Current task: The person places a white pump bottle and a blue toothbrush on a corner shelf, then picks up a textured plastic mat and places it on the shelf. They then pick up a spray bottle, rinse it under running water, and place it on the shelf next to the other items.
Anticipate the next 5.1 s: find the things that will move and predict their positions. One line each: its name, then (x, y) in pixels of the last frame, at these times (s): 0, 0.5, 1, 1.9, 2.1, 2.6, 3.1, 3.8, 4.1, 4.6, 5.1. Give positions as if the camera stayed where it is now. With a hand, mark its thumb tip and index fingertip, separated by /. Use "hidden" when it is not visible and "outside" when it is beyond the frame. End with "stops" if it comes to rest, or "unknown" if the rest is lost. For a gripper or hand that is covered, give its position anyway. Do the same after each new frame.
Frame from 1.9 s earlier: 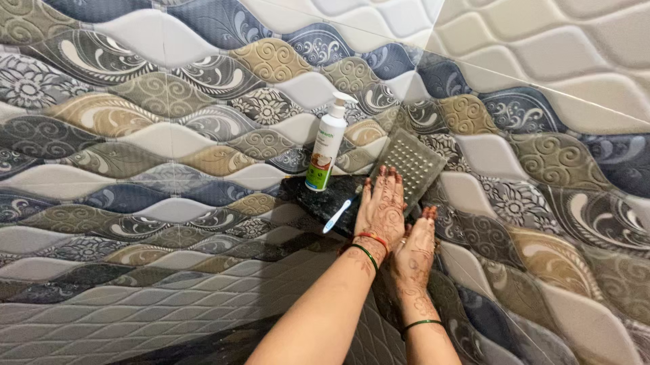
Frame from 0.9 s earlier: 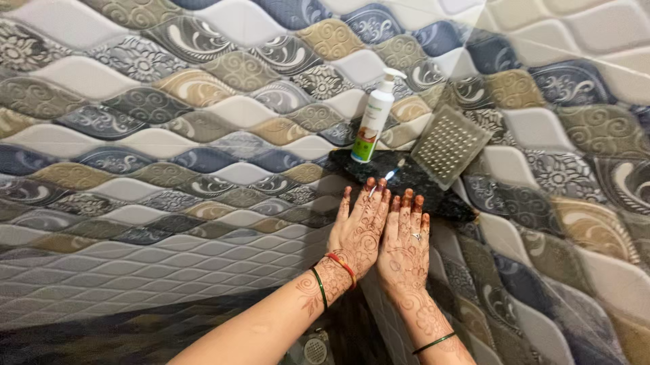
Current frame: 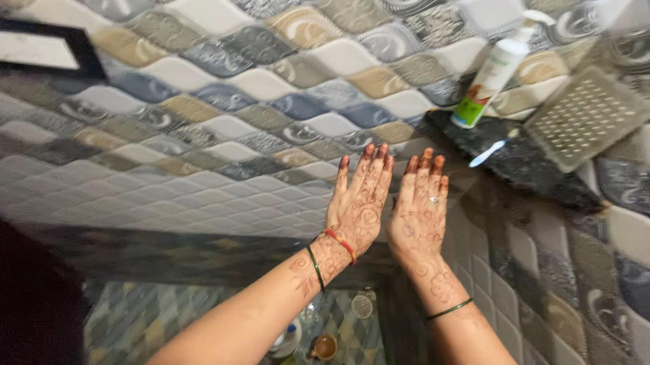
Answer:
spray bottle with red-orange label and green-white trigger: (312, 309) (312, 309) (312, 309) (312, 309) (312, 309) (312, 309) (312, 309) (200, 292) (203, 296) (200, 281) (241, 331)
left hand: (371, 200)/(387, 155) (342, 218)/(351, 172) (295, 260)/(302, 214) (232, 337)/(232, 293) (232, 346)/(226, 309) outside/(217, 350) (218, 359)/(219, 333) (203, 354)/(221, 330) (205, 355)/(223, 333) (209, 336)/(215, 321) (238, 332)/(242, 322)
right hand: (397, 198)/(415, 158) (366, 217)/(380, 175) (319, 260)/(328, 216) (266, 333)/(263, 290) (259, 341)/(257, 300) outside/(248, 332) outside/(235, 341) (226, 364)/(227, 333) outside/(230, 337) outside/(227, 323) outside/(254, 337)

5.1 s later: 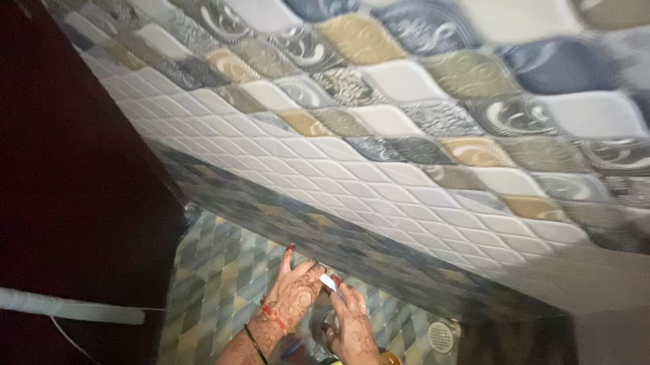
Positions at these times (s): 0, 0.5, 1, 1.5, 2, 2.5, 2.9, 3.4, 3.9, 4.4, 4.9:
spray bottle with red-orange label and green-white trigger: (324, 301) (327, 333) outside (345, 312) (407, 208) (615, 153) outside outside outside outside outside
left hand: (318, 285)/(323, 277) (336, 266)/(344, 255) (352, 246)/(367, 241) (385, 218)/(366, 133) (440, 209)/(437, 122) (599, 116)/(604, 45) outside outside outside outside outside
right hand: (326, 334)/(333, 294) (348, 302)/(375, 265) (344, 302)/(402, 250) (372, 257)/(422, 227) (426, 220)/(535, 195) (494, 213)/outside (542, 234)/outside (608, 259)/outside (636, 272)/outside (637, 292)/outside outside

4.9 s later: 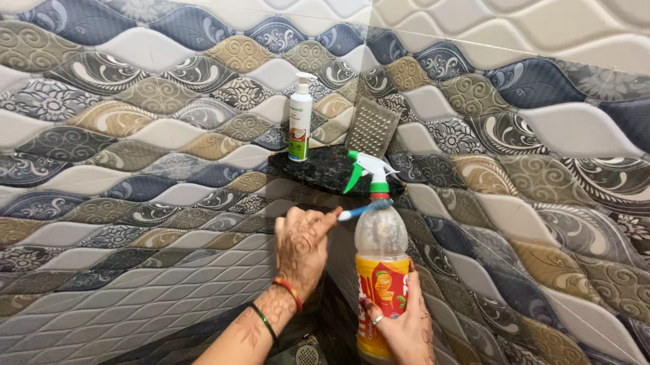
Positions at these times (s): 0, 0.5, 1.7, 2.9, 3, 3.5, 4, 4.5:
blue and white toothbrush: (359, 211) (362, 214) (359, 234) (351, 238) (353, 234) (357, 236) (360, 238) (352, 240)
spray bottle with red-orange label and green-white trigger: (382, 269) (372, 269) (375, 280) stops
left hand: (327, 231)/(341, 211) (331, 236)/(343, 219) (331, 251)/(344, 233) (322, 256)/(334, 237) (323, 253)/(335, 233) (325, 255)/(338, 235) (328, 258)/(341, 240) (323, 265)/(334, 243)
right hand: (368, 302)/(404, 262) (363, 291)/(402, 259) (379, 264)/(385, 250) (372, 265)/(382, 243) (375, 266)/(385, 242) (385, 263)/(390, 239) stops

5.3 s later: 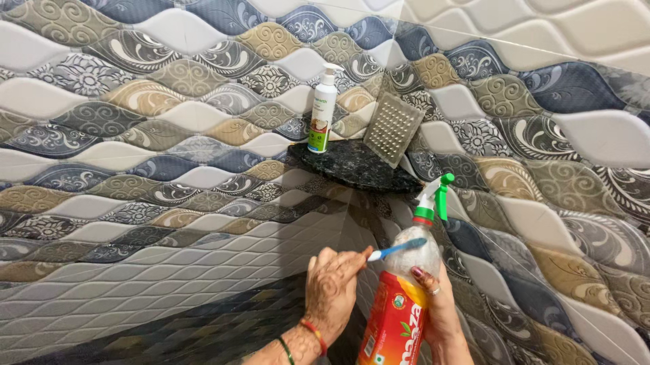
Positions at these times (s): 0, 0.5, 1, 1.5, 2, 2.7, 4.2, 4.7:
blue and white toothbrush: (390, 250) (388, 250) (387, 244) (393, 243) (394, 242) (397, 237) (383, 251) (393, 251)
spray bottle with red-orange label and green-white trigger: (402, 287) (401, 290) (404, 292) (409, 295) (414, 299) (412, 302) (398, 306) (406, 312)
left hand: (356, 271)/(370, 252) (355, 273)/(366, 254) (354, 268)/(366, 247) (360, 268)/(371, 248) (356, 254)/(373, 235) (357, 246)/(378, 228) (347, 264)/(364, 246) (355, 258)/(375, 243)
right hand: (420, 270)/(417, 248) (411, 272)/(419, 249) (415, 275)/(420, 247) (417, 281)/(427, 247) (426, 287)/(427, 249) (424, 291)/(424, 251) (421, 288)/(419, 250) (443, 289)/(416, 252)

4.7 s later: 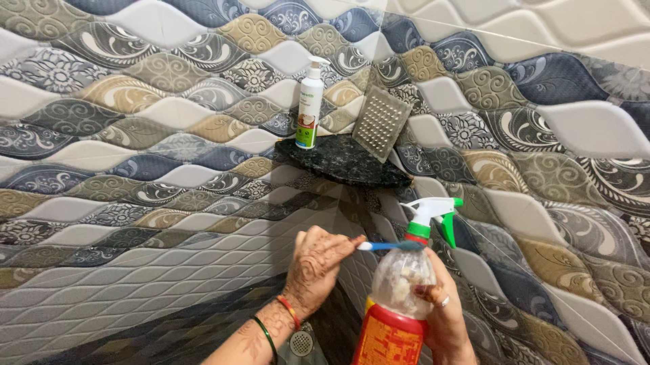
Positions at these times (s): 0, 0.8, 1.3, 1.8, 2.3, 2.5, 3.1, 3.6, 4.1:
blue and white toothbrush: (383, 246) (384, 282) (387, 303) (390, 306) (386, 301) (368, 294) (374, 289) (378, 275) (380, 258)
left hand: (343, 254)/(364, 238) (339, 284)/(364, 270) (340, 300)/(367, 282) (341, 311)/(367, 288) (334, 304)/(361, 285) (326, 300)/(349, 278) (333, 298)/(354, 276) (333, 288)/(354, 264) (335, 275)/(354, 251)
right hand: (437, 288)/(407, 247) (439, 255)/(414, 249) (446, 253)/(425, 246) (444, 254)/(425, 247) (443, 249)/(419, 245) (452, 251)/(417, 248) (442, 256)/(413, 247) (431, 257)/(401, 250) (428, 259)/(399, 251)

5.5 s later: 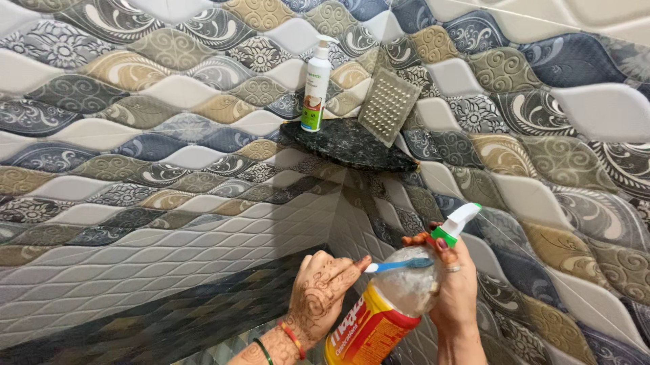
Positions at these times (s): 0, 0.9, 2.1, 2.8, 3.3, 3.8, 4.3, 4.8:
blue and white toothbrush: (391, 266) (393, 259) (393, 239) (443, 231) (439, 232) (436, 232) (430, 244) (432, 242)
spray bottle with red-orange label and green-white trigger: (393, 303) (385, 303) (398, 303) (419, 310) (423, 312) (426, 312) (425, 320) (421, 319)
left hand: (341, 286)/(364, 260) (342, 279)/(365, 254) (352, 259)/(373, 237) (380, 245)/(417, 220) (377, 247)/(414, 223) (377, 248)/(413, 223) (376, 269)/(406, 242) (376, 273)/(406, 242)
right hand: (443, 242)/(431, 227) (444, 242)/(430, 228) (456, 253)/(433, 233) (438, 265)/(427, 255) (428, 263)/(428, 258) (427, 264)/(429, 256) (412, 266)/(428, 267) (409, 266)/(429, 268)

